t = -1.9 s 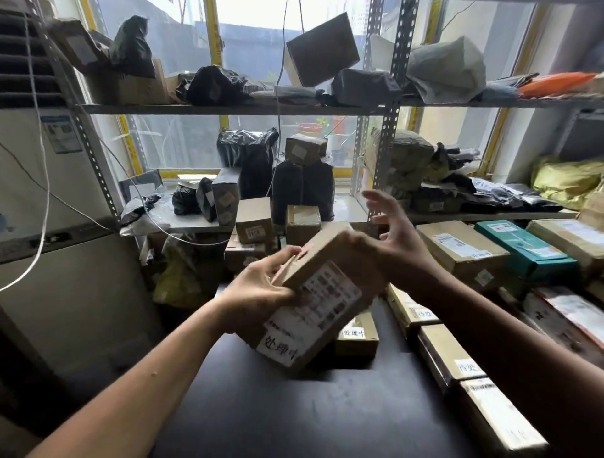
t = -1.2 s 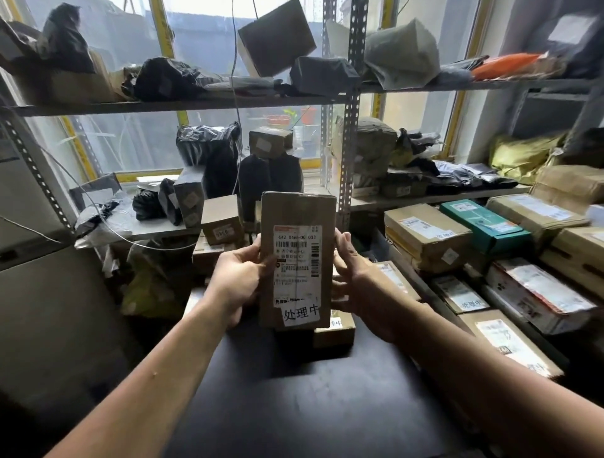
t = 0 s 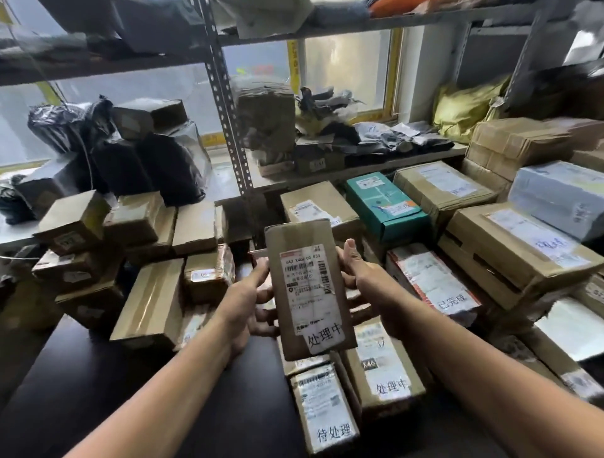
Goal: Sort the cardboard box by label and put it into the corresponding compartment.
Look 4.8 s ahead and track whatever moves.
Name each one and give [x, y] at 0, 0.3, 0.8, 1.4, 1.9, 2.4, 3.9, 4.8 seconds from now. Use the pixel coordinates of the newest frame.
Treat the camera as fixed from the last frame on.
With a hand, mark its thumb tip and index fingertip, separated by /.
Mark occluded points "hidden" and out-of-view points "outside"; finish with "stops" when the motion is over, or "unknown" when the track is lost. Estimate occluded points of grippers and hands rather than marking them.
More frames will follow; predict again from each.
cardboard box with barcode label and 处理中 sticker: [310, 288] [354, 300] [359, 301] [356, 303] [363, 293] stops
tall cardboard box with pale label and 处理中 sticker: [151, 302] [151, 302] [151, 302] [151, 302] [151, 302] [151, 302] [140, 304] [67, 288]
left hand: [266, 259]/[286, 272] [315, 271]/[337, 285] [335, 269]/[345, 287] [334, 272]/[342, 286] [269, 258]/[266, 254] [138, 310]/[141, 303] [109, 295]/[109, 287] [1, 300]/[11, 276]
right hand: [348, 239]/[322, 269] [389, 243]/[365, 275] [387, 246]/[373, 270] [373, 256]/[365, 276] [338, 241]/[335, 246] [229, 271]/[232, 274] [168, 300]/[157, 300] [65, 274]/[59, 283]

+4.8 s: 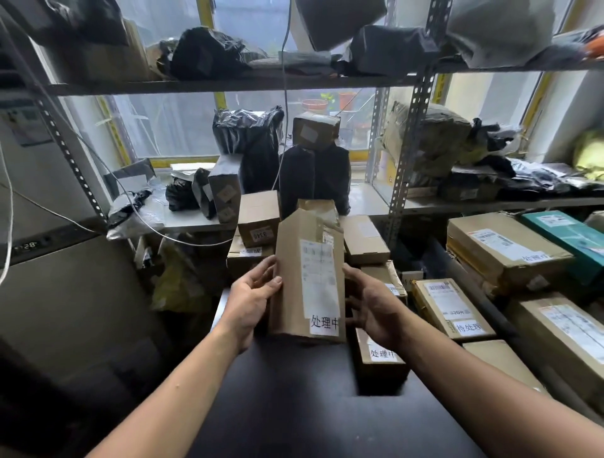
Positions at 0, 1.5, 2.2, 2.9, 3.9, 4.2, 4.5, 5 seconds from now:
tall cardboard box with pale label and 处理中 sticker: [308, 279] [504, 306] [587, 330] [590, 324] stops
small crumpled box with 待处理 sticker: [385, 279] [385, 279] [385, 279] [385, 279] [385, 279] [385, 279] [385, 279] [387, 311]
long taped box with torn label and 处理中 sticker: [379, 354] [379, 354] [379, 354] [379, 354] [379, 354] [378, 341] [382, 367] [384, 377]
left hand: [280, 281]/[279, 259] [502, 282]/[522, 292] outside [518, 277]/[499, 267] [368, 334]/[362, 333] [370, 354]/[373, 349] [373, 376]/[366, 374] [375, 300]/[380, 305]
right hand: [340, 267]/[322, 274] [582, 289]/[555, 286] outside outside [413, 329]/[407, 326] [403, 342]/[401, 336] [412, 358]/[407, 363] [413, 327]/[399, 305]

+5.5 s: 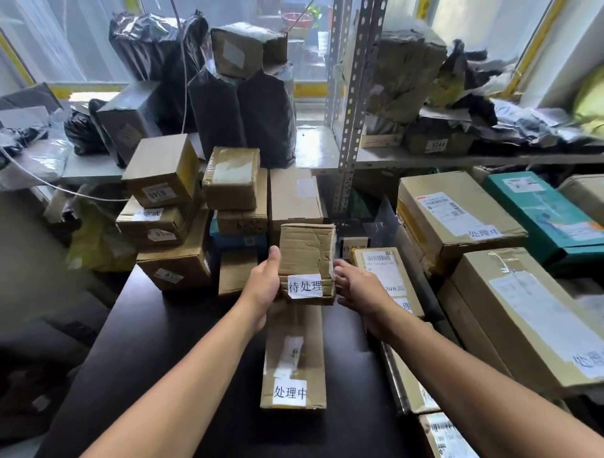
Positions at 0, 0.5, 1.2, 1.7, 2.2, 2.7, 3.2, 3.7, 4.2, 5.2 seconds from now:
small crumpled box with 待处理 sticker: [307, 263] [338, 232] [375, 244] [381, 252] [385, 239] [392, 247] stops
long taped box with torn label and 处理中 sticker: [293, 357] [293, 357] [293, 357] [293, 357] [293, 357] [293, 357] [297, 342] [306, 270] [374, 216] [455, 188]
left hand: [277, 247]/[297, 258] [298, 213]/[320, 220] [354, 224]/[375, 236] [369, 232]/[384, 241] [336, 247]/[331, 243] [261, 306]/[258, 298] [254, 315]/[270, 326] [256, 249]/[275, 254] [326, 197]/[353, 207] [466, 176]/[460, 180]
right hand: [337, 273]/[322, 270] [375, 222]/[354, 226] [408, 219]/[393, 235] [398, 238]/[393, 232] [379, 234]/[371, 236] [333, 296]/[328, 294] [329, 313]/[314, 324] [350, 245]/[331, 251] [448, 197]/[417, 200] [529, 166]/[510, 169]

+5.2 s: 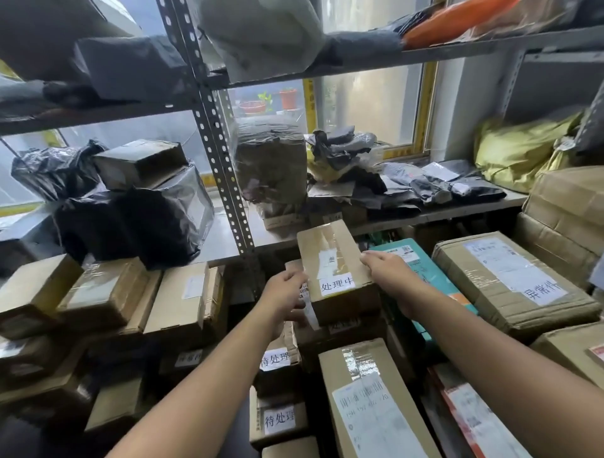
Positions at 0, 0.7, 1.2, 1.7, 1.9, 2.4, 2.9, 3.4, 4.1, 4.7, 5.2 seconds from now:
small taped box with 已完成 sticker: [104, 293] [104, 293] [105, 292] [114, 297] [120, 291] [84, 277] outside [32, 270] [19, 309] [34, 334] [122, 343]
left hand: [305, 271]/[309, 272] [102, 313]/[108, 312] [21, 304]/[34, 295] [33, 298]/[57, 298] [48, 286]/[79, 293] [18, 275]/[52, 283] outside outside outside outside/[1, 303] outside/[106, 306]
right hand: [362, 253]/[354, 255] [201, 276]/[208, 272] [81, 298]/[100, 292] [123, 294]/[118, 300] [117, 290]/[111, 295] [66, 272]/[61, 280] outside [38, 272]/[21, 282] [24, 303]/[23, 300] [82, 284]/[62, 302] [210, 281]/[165, 303]

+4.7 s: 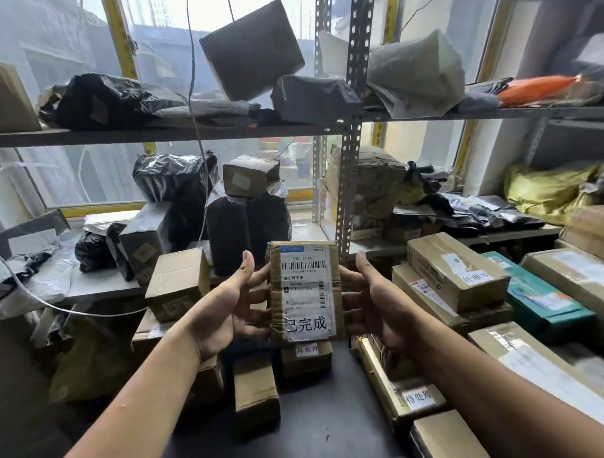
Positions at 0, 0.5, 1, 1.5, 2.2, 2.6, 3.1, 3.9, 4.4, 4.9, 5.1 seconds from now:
small taped box with 已完成 sticker: [305, 292] [437, 281] outside outside outside [597, 355] outside outside stops
left hand: [252, 249]/[284, 265] [397, 230]/[437, 258] outside outside outside outside outside [505, 390]/[461, 356] outside [268, 386]/[252, 368] [270, 348]/[258, 330]
right hand: [361, 251]/[323, 268] [526, 241]/[470, 259] outside outside outside outside outside [591, 345]/[555, 326] [415, 450]/[388, 421] [352, 346]/[340, 333] [342, 331]/[332, 321]

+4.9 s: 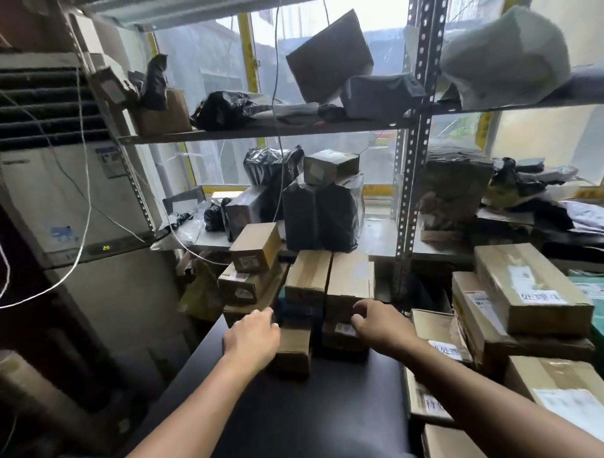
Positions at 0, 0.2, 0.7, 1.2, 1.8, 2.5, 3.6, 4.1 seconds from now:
creased box with shipping label and 待处理 sticker: [309, 276] [309, 276] [309, 276] [305, 283] [289, 313] [269, 287] [343, 316] [405, 382]
left hand: [274, 317]/[272, 305] [289, 296]/[286, 283] [291, 272]/[289, 262] [288, 267]/[285, 279] [281, 283]/[285, 286] [250, 252]/[250, 251] [306, 279]/[317, 287] [362, 339]/[383, 352]
right hand: [352, 313]/[350, 303] [354, 303]/[352, 296] [318, 280]/[328, 273] [315, 277]/[319, 290] [303, 288]/[299, 280] [284, 276]/[272, 288] [381, 288]/[359, 301] [462, 346]/[427, 359]

